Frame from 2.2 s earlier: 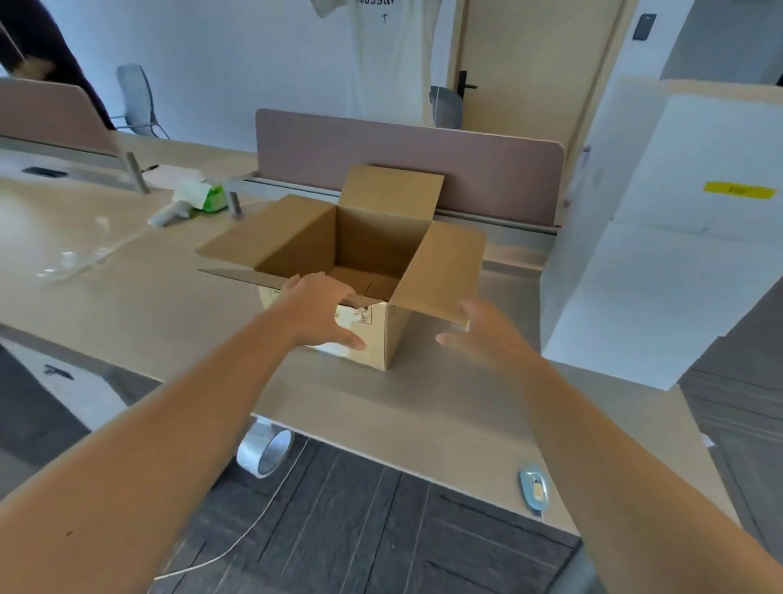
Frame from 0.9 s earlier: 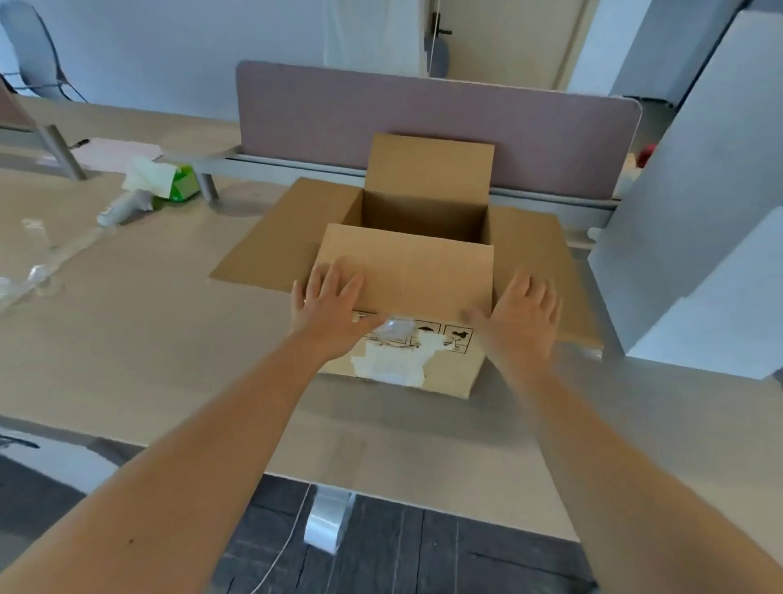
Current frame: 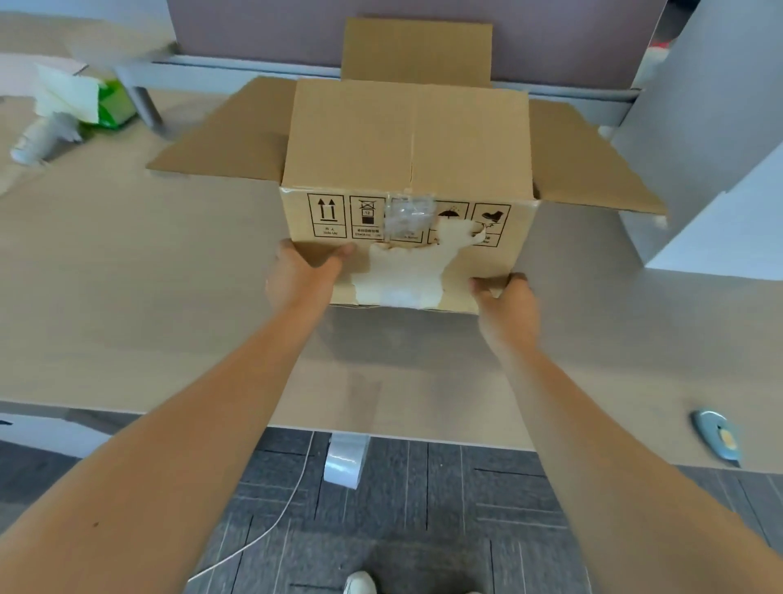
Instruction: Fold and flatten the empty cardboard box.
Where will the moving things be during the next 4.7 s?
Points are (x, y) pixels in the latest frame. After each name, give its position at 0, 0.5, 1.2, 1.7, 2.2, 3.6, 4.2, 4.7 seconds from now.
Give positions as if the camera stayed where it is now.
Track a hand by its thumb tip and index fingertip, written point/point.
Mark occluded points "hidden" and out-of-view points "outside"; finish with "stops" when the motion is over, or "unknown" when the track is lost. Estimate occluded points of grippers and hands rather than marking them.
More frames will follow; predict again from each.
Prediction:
brown cardboard box: (409, 184) (420, 82) (433, 150) (442, 108) (432, 240) (414, 268) stops
small blue box cutter: (717, 436) (717, 436) (717, 436) (717, 436) (717, 436) (717, 436) (711, 387) (641, 288)
left hand: (358, 239)/(307, 242) (341, 48)/(255, 19) (373, 155)/(305, 136) (370, 61)/outside (397, 151)/(333, 93) (690, 384)/(674, 328) (677, 392)/(672, 327) (492, 339)/(520, 223)
right hand: (476, 274)/(496, 278) (546, 70)/(571, 67) (490, 196)/(550, 173) (523, 72)/(634, 23) (460, 140)/(546, 110) (748, 407)/(750, 380) (703, 401)/(707, 375) (609, 295)/(631, 287)

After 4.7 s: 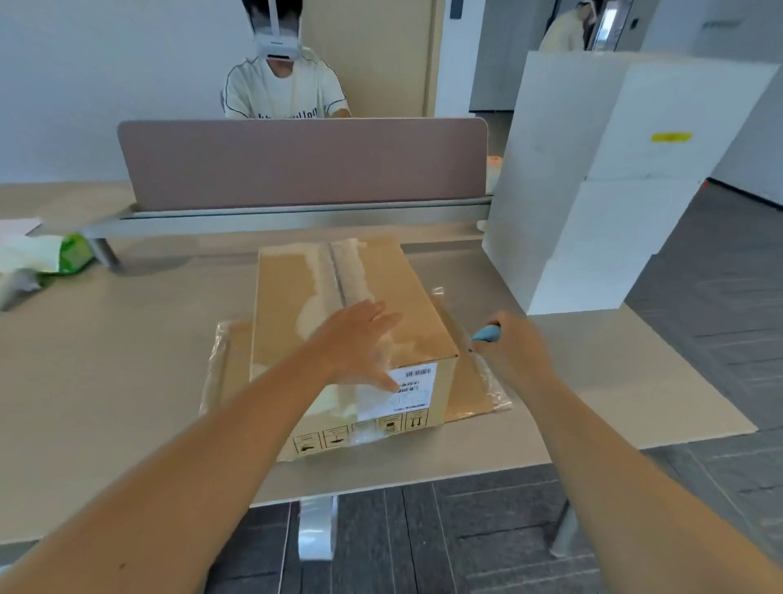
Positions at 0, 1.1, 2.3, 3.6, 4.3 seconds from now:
brown cardboard box: (346, 349) (382, 326) (376, 327) (386, 334) (385, 322)
small blue box cutter: (487, 333) (513, 314) (496, 325) (417, 262) (341, 245)
left hand: (400, 385)/(406, 304) (481, 296)/(458, 276) (471, 307)/(475, 287) (348, 271)/(335, 250) (332, 261)/(346, 243)
right hand: (473, 342)/(483, 334) (505, 309)/(503, 307) (491, 318)/(494, 317) (405, 269)/(407, 258) (339, 248)/(336, 242)

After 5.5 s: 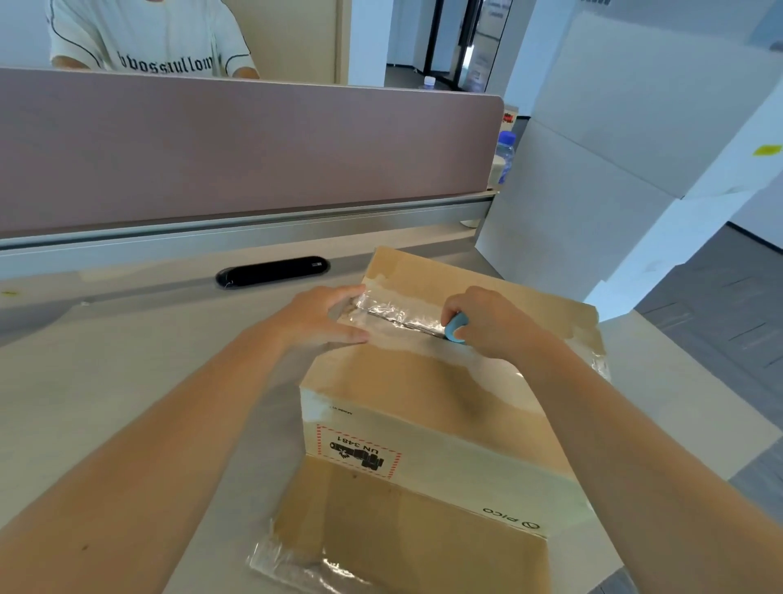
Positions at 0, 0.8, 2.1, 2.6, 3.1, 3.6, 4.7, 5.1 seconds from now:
brown cardboard box: (440, 404) (439, 400) (431, 401) (416, 427) (358, 399) (383, 364) (416, 352) (399, 350)
small blue box cutter: (455, 327) (530, 350) (651, 357) (527, 377) (462, 317) (505, 342) (574, 337) (552, 364)
left hand: (370, 335)/(367, 283) (467, 370)/(425, 295) (525, 386)/(487, 321) (436, 395)/(404, 327) (372, 375)/(316, 334) (438, 357)/(387, 347) (543, 332)/(498, 294) (526, 351)/(505, 308)
right hand: (463, 324)/(442, 322) (546, 345)/(516, 335) (644, 352)/(657, 352) (533, 370)/(533, 363) (463, 312)/(461, 306) (508, 330)/(506, 325) (576, 327)/(582, 326) (554, 353)/(555, 344)

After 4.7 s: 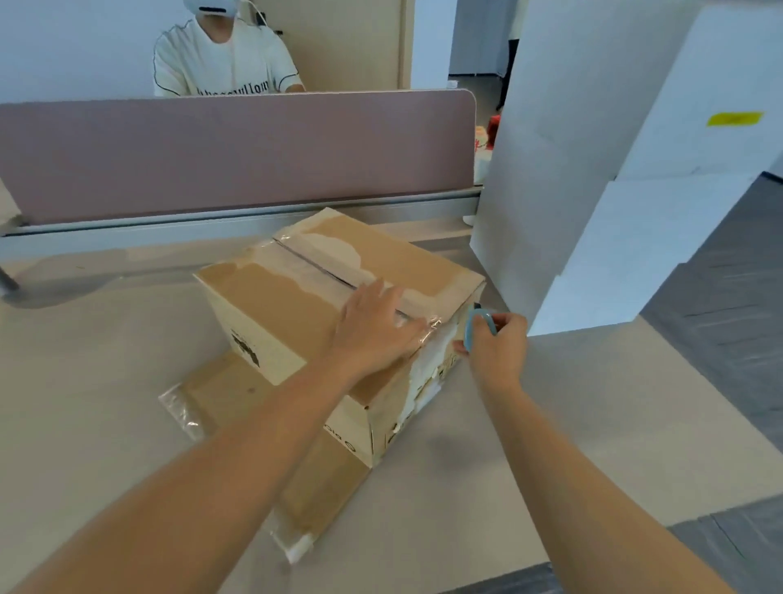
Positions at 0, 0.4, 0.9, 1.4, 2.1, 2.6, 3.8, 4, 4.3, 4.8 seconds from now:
brown cardboard box: (336, 331) (321, 328) (316, 328) (311, 322) (309, 324) (308, 324) (344, 343) stops
small blue box cutter: (477, 326) (444, 350) (442, 347) (436, 352) (427, 360) (422, 364) (625, 443) (622, 498) (613, 497) (637, 514)
left hand: (427, 314)/(402, 277) (418, 333)/(417, 293) (419, 333)/(417, 294) (420, 330)/(416, 294) (420, 331)/(417, 296) (418, 328)/(417, 295) (547, 428)/(523, 392) (552, 487)/(523, 454) (544, 501)/(513, 467) (495, 412)/(466, 371)
right hand: (479, 315)/(487, 314) (454, 339)/(456, 331) (453, 337)/(449, 330) (446, 345)/(436, 337) (440, 351)/(429, 346) (435, 355)/(423, 348) (606, 428)/(602, 409) (603, 482)/(600, 469) (605, 479)/(598, 462) (559, 397)/(547, 376)

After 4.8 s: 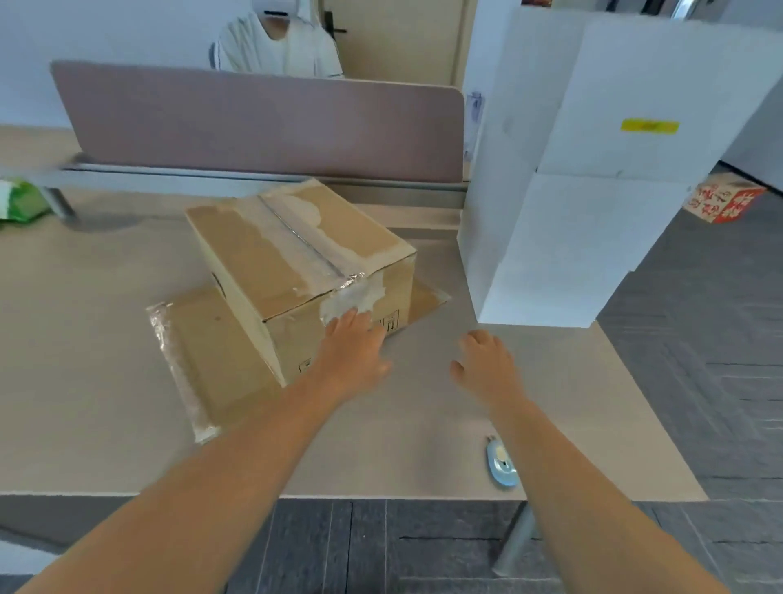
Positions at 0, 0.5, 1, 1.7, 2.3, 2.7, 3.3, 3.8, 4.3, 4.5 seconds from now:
brown cardboard box: (300, 282) (293, 279) (277, 272) (273, 265) (265, 263) (261, 259) (263, 251) (261, 264) stops
left hand: (392, 352)/(382, 318) (329, 296)/(313, 261) (277, 284)/(261, 262) (240, 256)/(237, 277) (216, 257)/(219, 250) (188, 266)/(223, 200) (218, 255)/(149, 212) (212, 262)/(171, 232) (229, 251)/(221, 223) (228, 237)/(215, 212)
right hand: (456, 354)/(457, 338) (353, 273)/(365, 252) (322, 261)/(336, 264) (352, 307)/(337, 286) (330, 261)/(329, 251) (305, 247)/(272, 214) (314, 229)/(330, 192) (278, 246)/(327, 218) (250, 240)/(283, 223) (249, 227)/(282, 219)

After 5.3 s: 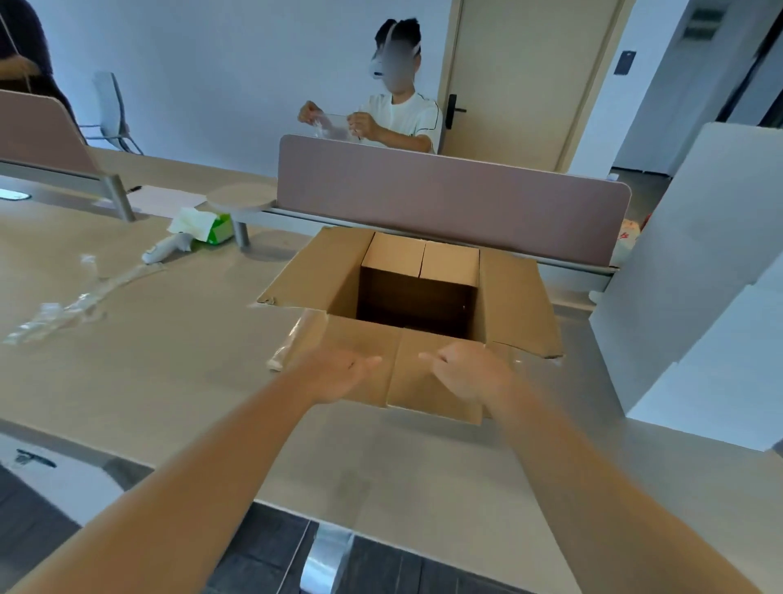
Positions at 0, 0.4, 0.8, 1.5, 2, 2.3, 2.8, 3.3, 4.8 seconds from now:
brown cardboard box: (410, 321) (409, 320) (409, 320) (407, 294) (406, 306) (398, 325) (399, 320) (415, 335) (383, 328)
left hand: (379, 354)/(357, 362) (391, 296)/(387, 291) (403, 298)/(399, 290) (401, 243)/(393, 211) (396, 250)/(385, 221) (390, 257)/(382, 239) (392, 274)/(384, 250) (388, 417)/(368, 349) (331, 325)/(319, 327)
right hand: (419, 349)/(431, 378) (422, 311)/(428, 325) (426, 291)/(431, 293) (449, 246)/(469, 220) (450, 258)/(471, 237) (446, 267)/(464, 256) (444, 276)/(458, 263) (421, 386)/(437, 359) (456, 353)/(455, 356)

